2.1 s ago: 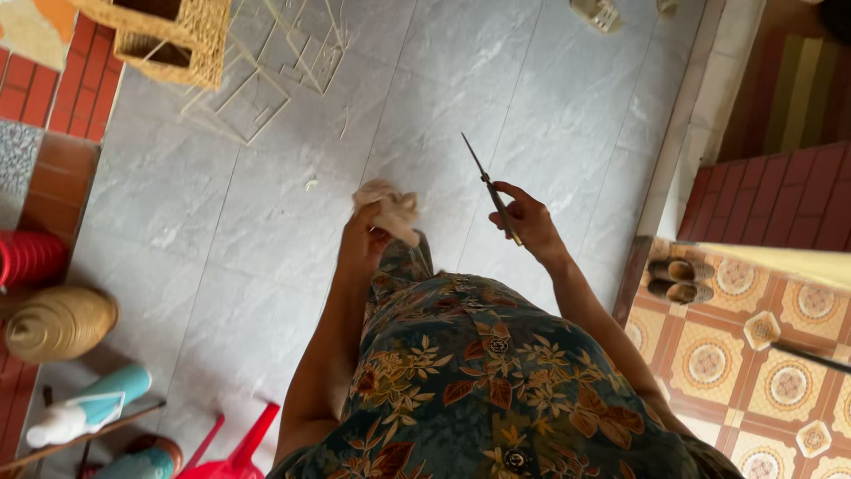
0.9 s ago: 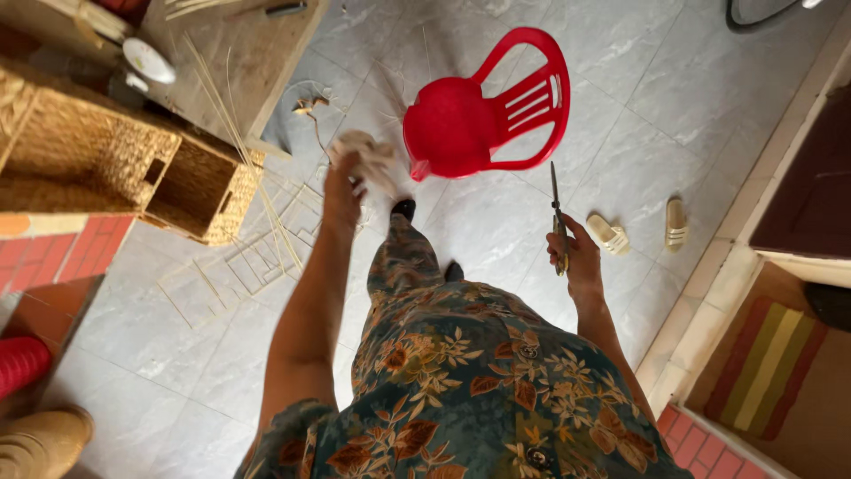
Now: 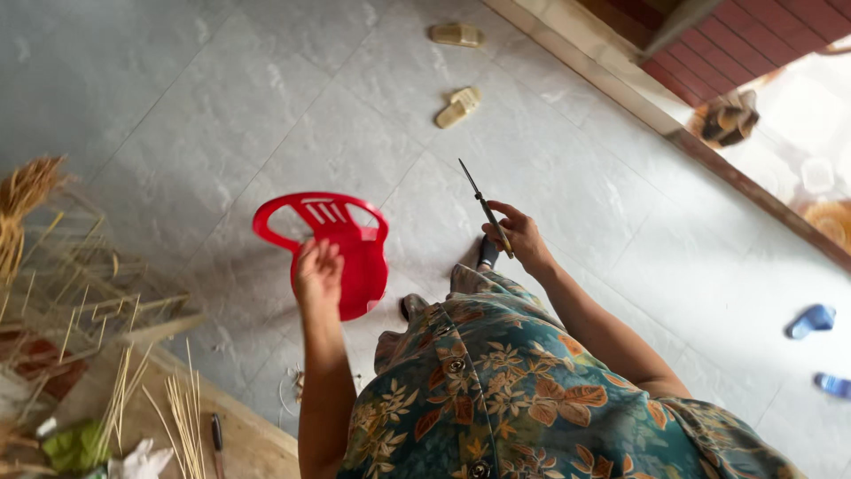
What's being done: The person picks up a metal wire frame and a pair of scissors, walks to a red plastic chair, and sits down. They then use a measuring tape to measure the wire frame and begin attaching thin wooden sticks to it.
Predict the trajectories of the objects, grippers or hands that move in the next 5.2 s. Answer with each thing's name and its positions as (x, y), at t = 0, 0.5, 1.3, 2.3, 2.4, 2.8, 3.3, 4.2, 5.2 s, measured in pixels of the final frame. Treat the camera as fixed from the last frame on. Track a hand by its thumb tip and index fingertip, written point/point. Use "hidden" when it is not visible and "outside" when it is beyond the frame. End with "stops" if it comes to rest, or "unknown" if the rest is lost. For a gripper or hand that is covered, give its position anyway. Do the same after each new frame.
metal scissors: (487, 209) (541, 202) (602, 138) (718, 16) (735, 3) outside outside outside outside
left hand: (311, 231)/(309, 221) (401, 195)/(407, 184) (453, 51)/(463, 47) outside outside outside outside outside outside
right hand: (483, 225)/(483, 202) (532, 216)/(537, 196) (587, 143)/(598, 135) (717, 20)/(702, 17) (735, 7)/(720, 6) outside outside outside outside

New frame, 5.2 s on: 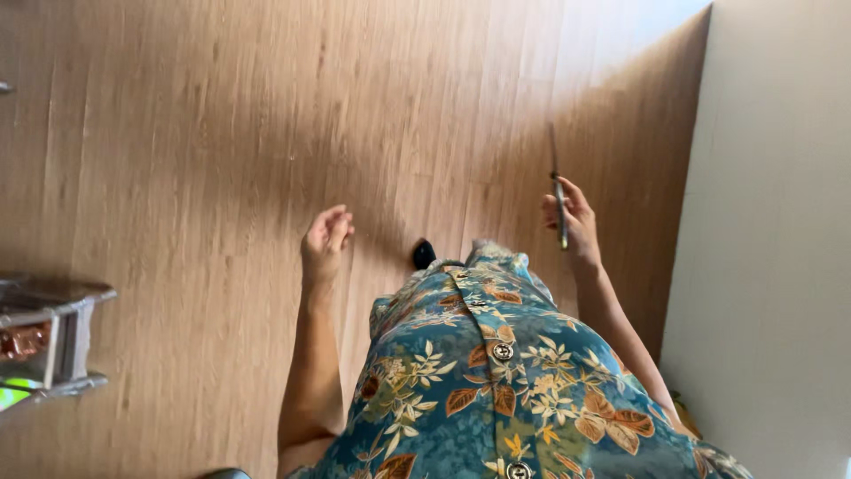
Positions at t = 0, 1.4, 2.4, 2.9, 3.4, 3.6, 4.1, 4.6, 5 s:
metal scissors: (558, 190) (571, 63) outside outside outside outside outside outside outside
left hand: (344, 214)/(345, 202) outside outside outside outside outside outside outside outside
right hand: (548, 196)/(554, 176) (559, 59)/(566, 54) outside outside outside outside outside outside outside

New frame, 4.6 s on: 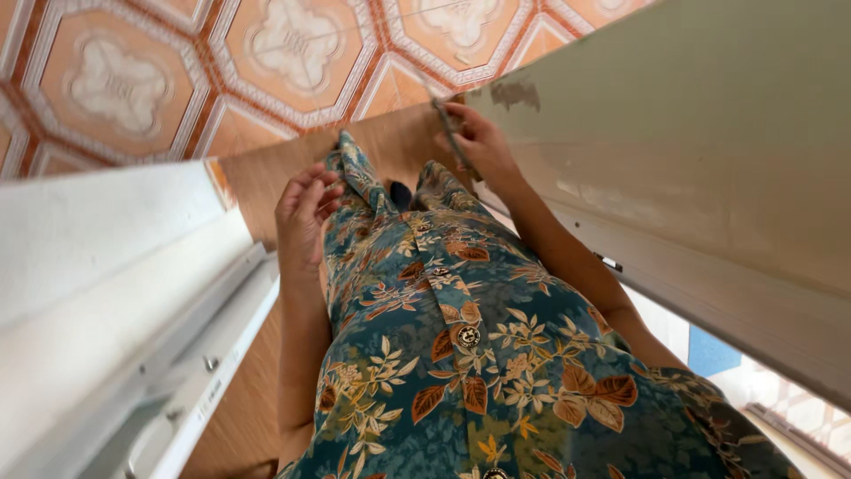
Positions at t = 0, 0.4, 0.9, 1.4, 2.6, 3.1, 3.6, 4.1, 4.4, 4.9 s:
metal scissors: (451, 133) (469, 118) (432, 132) (443, 126) (360, 213) (350, 248) (359, 271) (351, 253) (356, 272) (385, 294)
left hand: (318, 184)/(319, 169) (278, 121)/(283, 110) (351, 91)/(360, 88) (373, 99)/(382, 98) (363, 179)/(378, 194) (352, 220)/(362, 234) (369, 237)/(375, 251) (383, 210)/(385, 222) (403, 221)/(405, 231) (463, 221)/(466, 227)
right hand: (442, 139)/(444, 110) (464, 126)/(468, 113) (425, 123)/(432, 122) (434, 123)/(446, 121) (359, 204)/(374, 210) (348, 240)/(360, 248) (358, 266)/(368, 272) (354, 250)/(360, 257) (357, 266)/(363, 273) (385, 290)/(391, 296)

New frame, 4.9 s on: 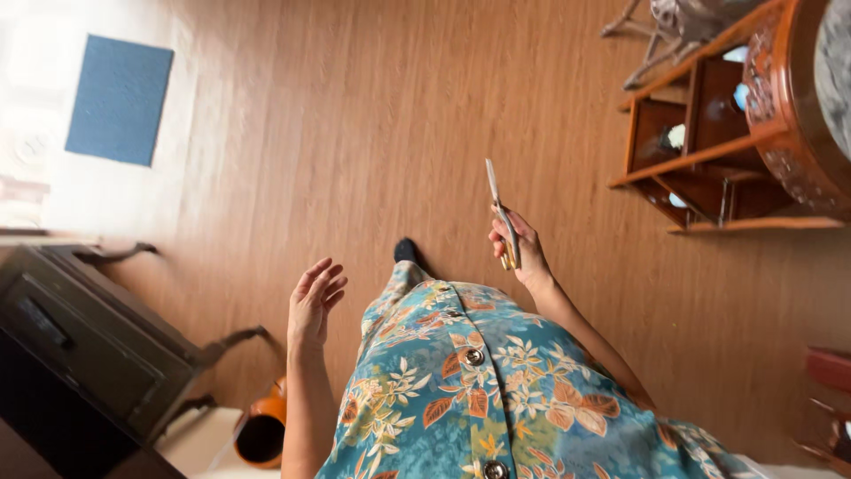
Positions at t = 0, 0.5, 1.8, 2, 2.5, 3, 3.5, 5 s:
metal scissors: (501, 214) (538, 180) (517, 9) outside outside outside outside outside
left hand: (324, 273)/(328, 261) (424, 161)/(435, 152) outside outside outside outside outside outside
right hand: (498, 220)/(493, 207) (533, 174)/(528, 169) outside/(513, 10) outside outside outside outside outside

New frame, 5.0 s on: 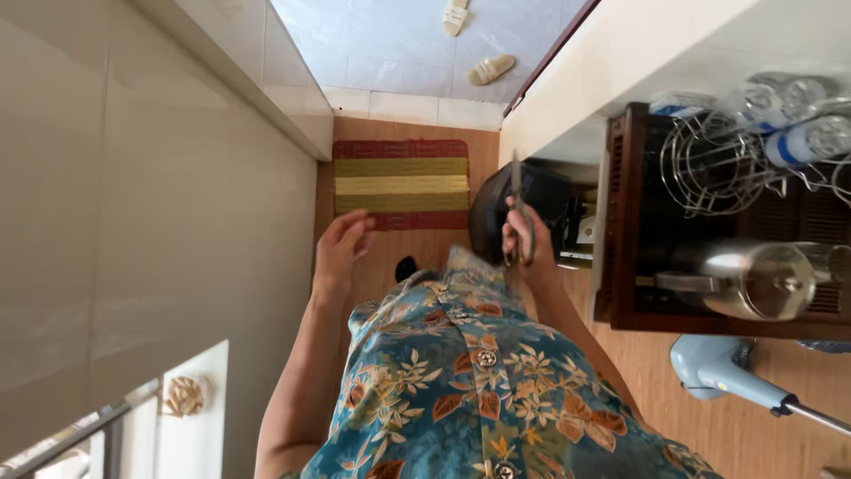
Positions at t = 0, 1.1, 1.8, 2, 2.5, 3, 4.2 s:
metal scissors: (517, 208) (493, 70) (518, 44) (503, 11) (487, 3) (506, 15) (443, 40)
left hand: (361, 217)/(366, 207) (343, 130)/(346, 127) (343, 57)/(348, 59) (342, 42)/(346, 45) (300, 12)/(305, 17) outside outside
right hand: (510, 209)/(506, 196) (486, 68)/(480, 65) (508, 35)/(506, 45) (496, 6)/(492, 9) outside/(478, 2) (497, 5)/(495, 14) (434, 26)/(437, 42)

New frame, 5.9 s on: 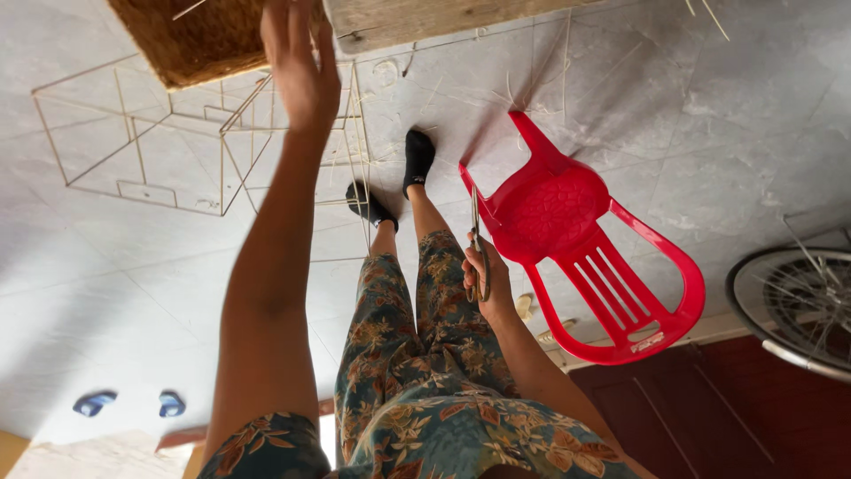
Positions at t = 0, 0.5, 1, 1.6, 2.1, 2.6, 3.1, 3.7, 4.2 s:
metal scissors: (476, 241) (486, 226) (494, 188) (516, 181) (517, 226) (494, 313) (487, 344) (451, 359) (507, 372)
box-shaped wire frame: (314, 170) (332, 157) (348, 160) (351, 155) (484, 285) (553, 420) (597, 437) (628, 380) outside
right hand: (470, 249)/(468, 236) (481, 234)/(477, 221) (488, 196)/(485, 181) (505, 180)/(517, 169) (503, 229)/(523, 225) (481, 300)/(498, 311) (501, 349)/(505, 361) (457, 353)/(457, 363) (531, 375)/(522, 372)

